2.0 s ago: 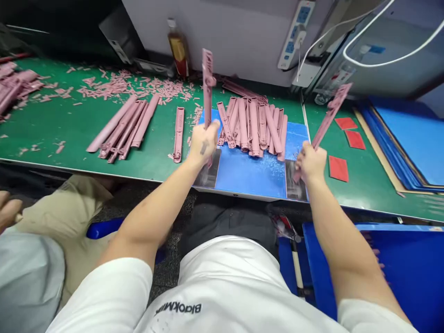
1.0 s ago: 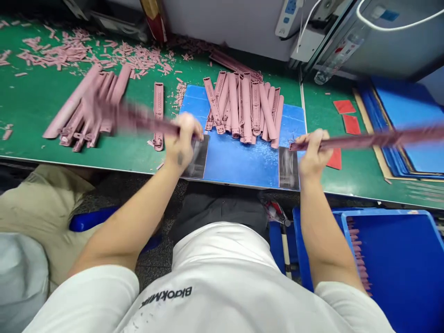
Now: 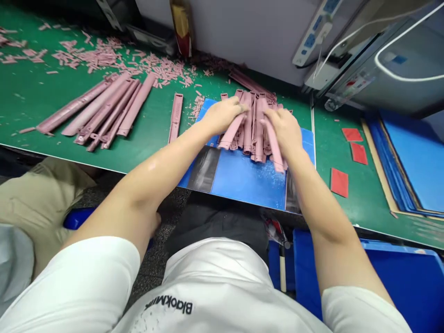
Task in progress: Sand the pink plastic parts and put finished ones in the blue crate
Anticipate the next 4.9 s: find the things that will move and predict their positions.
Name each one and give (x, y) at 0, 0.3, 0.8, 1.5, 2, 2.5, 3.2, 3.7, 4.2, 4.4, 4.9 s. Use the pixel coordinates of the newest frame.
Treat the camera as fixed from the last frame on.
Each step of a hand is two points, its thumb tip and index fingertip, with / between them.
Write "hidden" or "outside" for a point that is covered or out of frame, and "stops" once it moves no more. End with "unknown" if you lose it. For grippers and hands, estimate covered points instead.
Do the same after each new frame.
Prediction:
long pink plastic part: (234, 128) (229, 117) hidden hidden hidden hidden hidden hidden hidden hidden hidden
long pink plastic part: (176, 118) (176, 118) (173, 122) (201, 141) (235, 162) (241, 173) (179, 128) (165, 115) (147, 122) stops
long pink plastic part: hidden hidden hidden hidden hidden hidden hidden (103, 102) (82, 132) (93, 128) (112, 126)
left hand: (243, 116)/(248, 112) (236, 117)/(235, 106) (125, 95)/(127, 90) (108, 103)/(117, 100) (133, 126)/(139, 127) (108, 125)/(113, 126) (117, 132)/(121, 129) (108, 132)/(112, 135) (116, 156)/(118, 160) (109, 152)/(118, 157) (158, 140)/(155, 154)
right hand: (268, 120)/(265, 115) (260, 124)/(256, 115) (171, 121)/(188, 123) (209, 150)/(217, 155) (234, 169)/(240, 172) (241, 176)/(247, 179) (203, 131)/(207, 123) (196, 117)/(202, 115) (172, 115)/(192, 112) (165, 126)/(184, 126) (138, 172)/(159, 186)

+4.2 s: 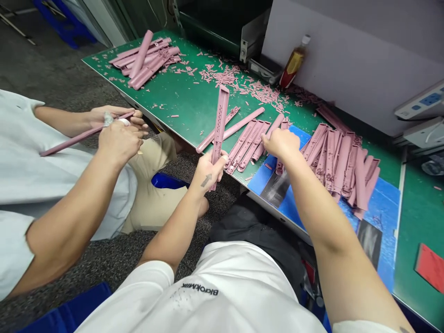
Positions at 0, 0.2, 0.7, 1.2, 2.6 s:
long pink plastic part: hidden hidden (252, 160) (236, 139) (302, 144)
long pink plastic part: (269, 135) (269, 135) (269, 135) (282, 142) outside
left hand: (232, 157)/(226, 158) (225, 151)/(224, 156) (260, 154)/(251, 163) (256, 151)/(246, 148) (320, 154)/(297, 169)
right hand: (266, 135)/(278, 136) (261, 143)/(269, 145) (245, 175)/(248, 189) (277, 141)/(281, 141) outside/(430, 255)

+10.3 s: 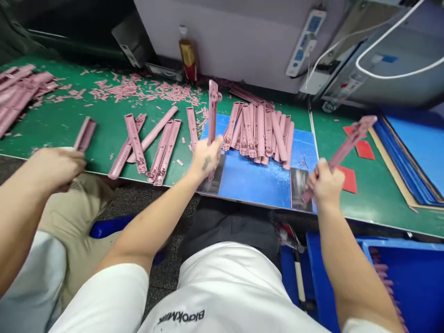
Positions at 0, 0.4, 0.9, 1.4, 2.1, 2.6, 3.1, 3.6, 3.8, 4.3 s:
long pink plastic part: (192, 128) (192, 128) (192, 128) (186, 122) (324, 172) (333, 167) (341, 161) (364, 190) (357, 187) (362, 196)
long pink plastic part: (212, 125) (153, 188) (252, 129) hidden hidden hidden hidden hidden hidden hidden
long pink plastic part: (340, 155) (383, 221) (286, 145) hidden hidden hidden hidden hidden hidden hidden
long pink plastic part: (160, 152) (160, 152) (160, 152) (152, 148) (138, 119) (216, 140) (235, 151) (175, 144) (178, 139) (181, 145)
left hand: (218, 132)/(208, 157) (210, 170)/(219, 166) (234, 130)/(248, 122) (160, 153)/(157, 151) (160, 132)/(170, 141) (233, 160)/(217, 175) (244, 163)/(222, 178) (203, 146)/(192, 171) (203, 145)/(192, 170) (208, 147)/(194, 170)
right hand: (326, 159)/(321, 178) (345, 201)/(323, 195) (282, 130)/(274, 121) (187, 132)/(188, 130) (319, 160)/(321, 175) unknown

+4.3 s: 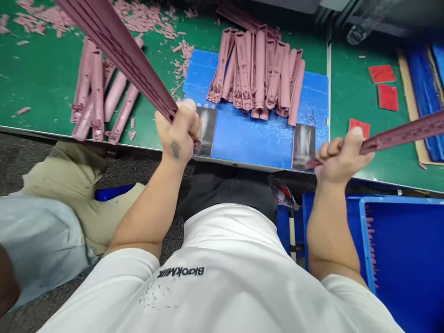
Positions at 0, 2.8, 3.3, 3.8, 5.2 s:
long pink plastic part: (388, 140) hidden hidden (359, 54) (348, 172)
long pink plastic part: (132, 60) hidden (204, 28) (210, 10) (159, 170)

